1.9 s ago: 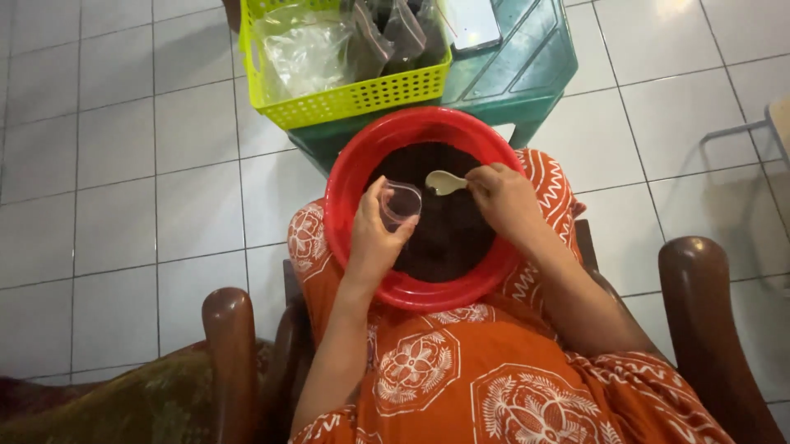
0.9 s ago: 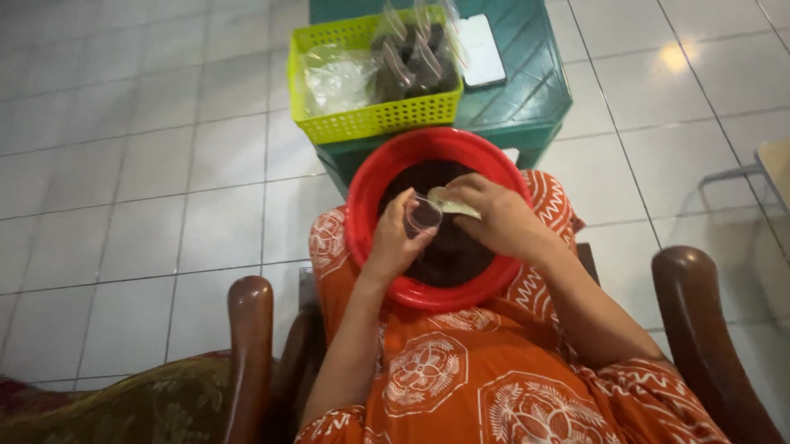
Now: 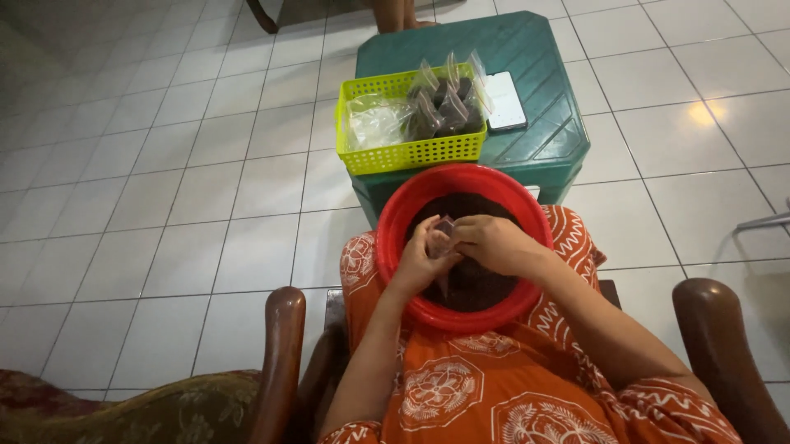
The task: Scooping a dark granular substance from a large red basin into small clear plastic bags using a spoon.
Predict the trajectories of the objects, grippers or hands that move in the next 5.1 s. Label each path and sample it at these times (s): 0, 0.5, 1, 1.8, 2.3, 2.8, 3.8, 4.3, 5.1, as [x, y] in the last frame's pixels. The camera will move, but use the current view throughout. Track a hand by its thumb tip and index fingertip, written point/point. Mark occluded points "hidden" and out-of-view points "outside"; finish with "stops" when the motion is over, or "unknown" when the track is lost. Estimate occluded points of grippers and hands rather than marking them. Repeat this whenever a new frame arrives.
cream soup spoon: [481, 235] [483, 235] [483, 235] [483, 235] [483, 235] [481, 238] [482, 243] [481, 242] [484, 213]
right hand: [457, 246]/[451, 245] [556, 131]/[548, 104] [533, 114]/[519, 99] [532, 108]/[529, 110] [538, 166]/[531, 181] [486, 244]/[497, 242] [500, 268]/[503, 250] [499, 266]/[504, 251] [494, 189]/[494, 168]

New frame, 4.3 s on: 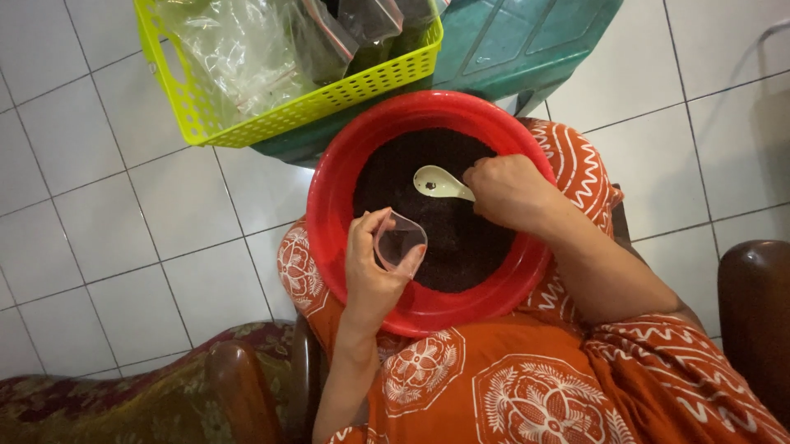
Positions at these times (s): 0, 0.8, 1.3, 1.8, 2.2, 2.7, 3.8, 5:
cream soup spoon: [454, 187] [456, 189] [456, 189] [456, 189] [451, 185] [450, 204] [459, 215] [464, 213]
small clear zip bag: [401, 243] [401, 243] [399, 241] [401, 243] [390, 247] [384, 245] [392, 226] [396, 224]
left hand: [425, 249]/[387, 211] [422, 248]/[388, 210] [420, 247]/[387, 210] [427, 252]/[386, 211] [427, 256]/[374, 213] [414, 253]/[371, 223] [423, 234]/[370, 210] [426, 234]/[374, 215]
right hand: [480, 209]/[485, 189] [466, 141]/[461, 101] [473, 93]/[485, 16] [467, 104]/[472, 27] [474, 194]/[486, 172] [475, 193]/[473, 183] [509, 188]/[498, 185] [513, 189]/[507, 185]

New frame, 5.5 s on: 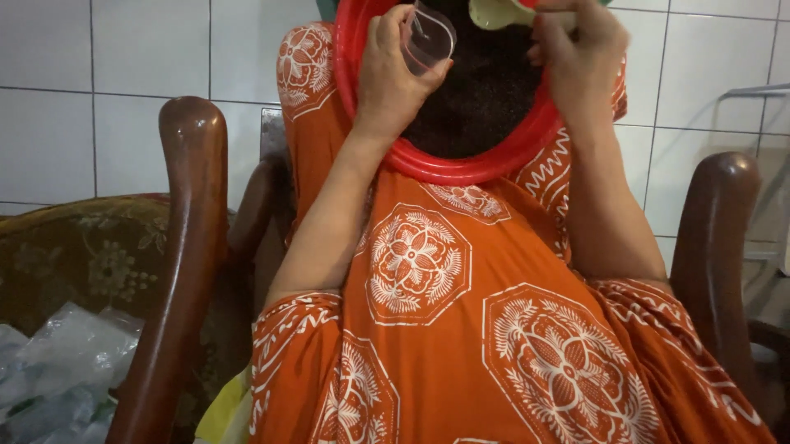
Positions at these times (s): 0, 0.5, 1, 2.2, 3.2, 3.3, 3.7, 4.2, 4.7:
cream soup spoon: [511, 11] [502, 32] [510, 1] [497, 15] [527, 2] [511, 19] [510, 10] [490, 39] [492, 13]
left hand: [446, 63]/[413, 12] [444, 64]/[408, 11] [447, 67]/[411, 15] [449, 69]/[412, 14] [445, 74]/[412, 14] [446, 77]/[409, 14] [450, 88]/[409, 13] [449, 88]/[410, 19] [445, 77]/[412, 16]
right hand: [550, 24]/[539, 19] [548, 26]/[540, 24] [555, 22]/[546, 9] [545, 30]/[536, 22] [569, 12]/[560, 6] [540, 28]/[537, 17] [527, 26]/[520, 8] [525, 40]/[515, 26] [531, 31]/[525, 17]

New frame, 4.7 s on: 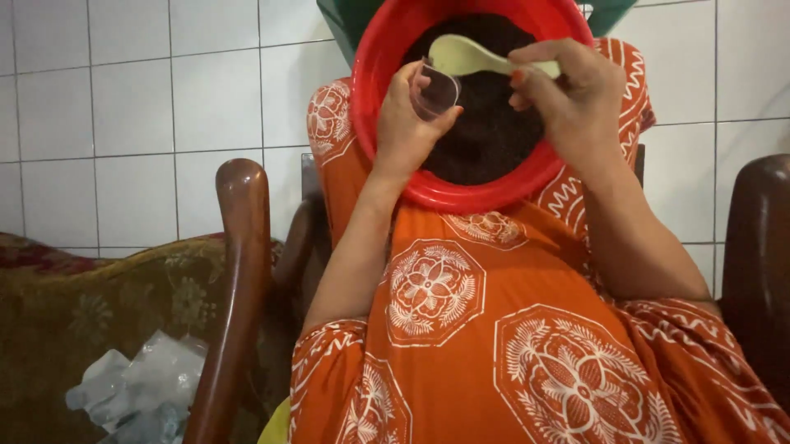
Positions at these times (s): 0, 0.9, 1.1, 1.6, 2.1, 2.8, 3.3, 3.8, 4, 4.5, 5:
cream soup spoon: [483, 60] [515, 41] [492, 64] [500, 44] [491, 72] [497, 42] [500, 81] [497, 58] [502, 49] [507, 89] [496, 51]
right hand: [526, 68]/[518, 57] [563, 37]/[553, 32] [539, 60]/[529, 53] [518, 57]/[515, 50] [518, 70]/[507, 66] [541, 53]/[532, 43] [532, 73]/[522, 71] [543, 59]/[536, 53] [536, 63]/[528, 52] [533, 79]/[524, 74] [545, 53]/[539, 42]

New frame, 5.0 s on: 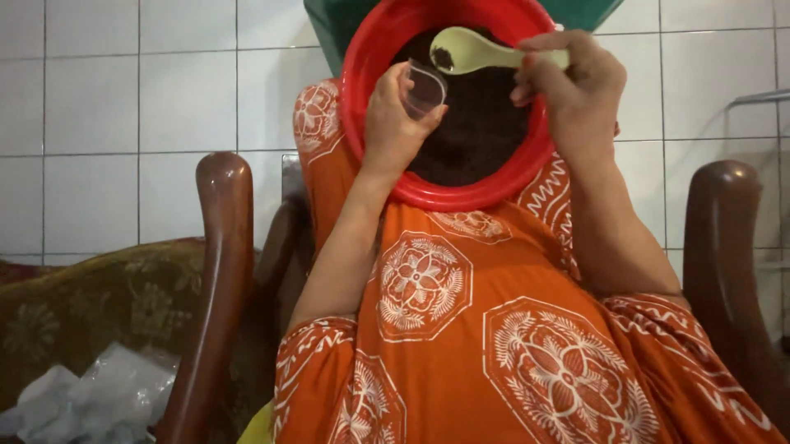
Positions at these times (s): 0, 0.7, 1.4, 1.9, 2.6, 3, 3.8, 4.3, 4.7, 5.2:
cream soup spoon: [488, 54] [476, 92] [492, 51] [474, 99] [487, 47] [475, 94] [492, 52] [481, 99] [503, 64] [492, 53]
right hand: [533, 58]/[527, 47] [506, 83]/[497, 75] [523, 69]/[517, 49] [503, 93]/[493, 85] [521, 60]/[517, 53] [500, 90]/[491, 87] [528, 62]/[522, 58] [507, 88]/[500, 89] [543, 61]/[538, 60] [532, 67]/[526, 59]

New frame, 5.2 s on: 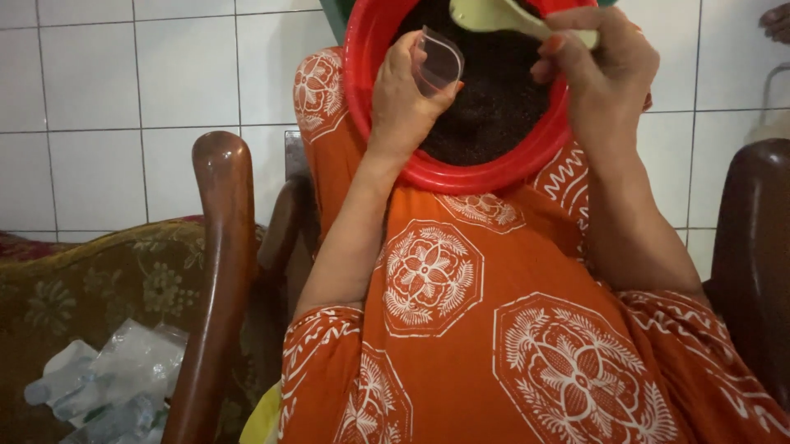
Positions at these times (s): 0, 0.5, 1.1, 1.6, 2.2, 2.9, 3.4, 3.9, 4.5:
cream soup spoon: [513, 17] [499, 25] [512, 31] [509, 14] [504, 44] [503, 51] [523, 28] [511, 55] [501, 32]
right hand: [559, 33]/[553, 25] [524, 39]/[520, 32] [551, 27]/[540, 24] [552, 24]/[544, 18] [536, 41]/[528, 34] [539, 40]/[532, 37] [568, 26]/[560, 21] [538, 47]/[530, 48] [547, 43]/[539, 35]

